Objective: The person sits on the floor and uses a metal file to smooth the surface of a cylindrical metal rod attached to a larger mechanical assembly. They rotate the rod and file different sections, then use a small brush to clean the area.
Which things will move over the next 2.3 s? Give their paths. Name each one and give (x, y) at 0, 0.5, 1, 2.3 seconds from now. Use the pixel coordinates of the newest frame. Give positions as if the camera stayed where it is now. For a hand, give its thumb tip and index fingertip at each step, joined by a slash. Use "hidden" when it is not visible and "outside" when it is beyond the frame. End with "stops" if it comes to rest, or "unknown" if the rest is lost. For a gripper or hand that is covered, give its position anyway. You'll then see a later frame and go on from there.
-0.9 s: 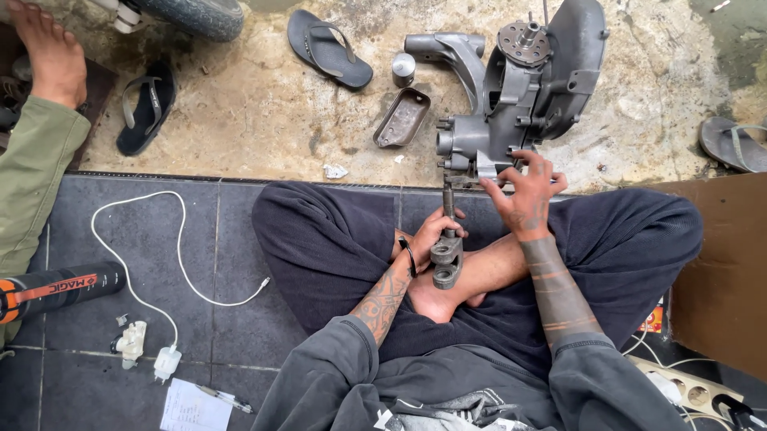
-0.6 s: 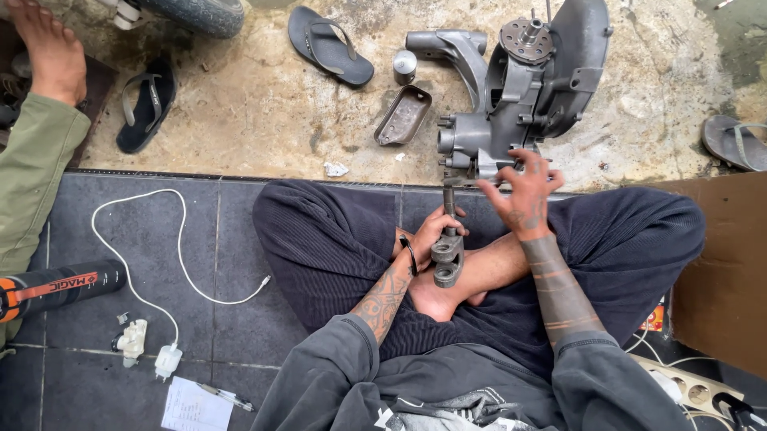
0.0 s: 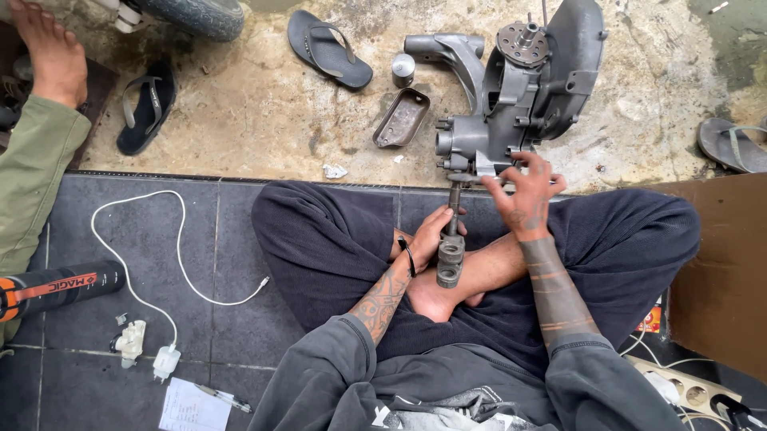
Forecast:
left hand: (451, 213)/(467, 211) (449, 209)/(460, 210) (448, 210)/(452, 205) (446, 207)/(445, 198)

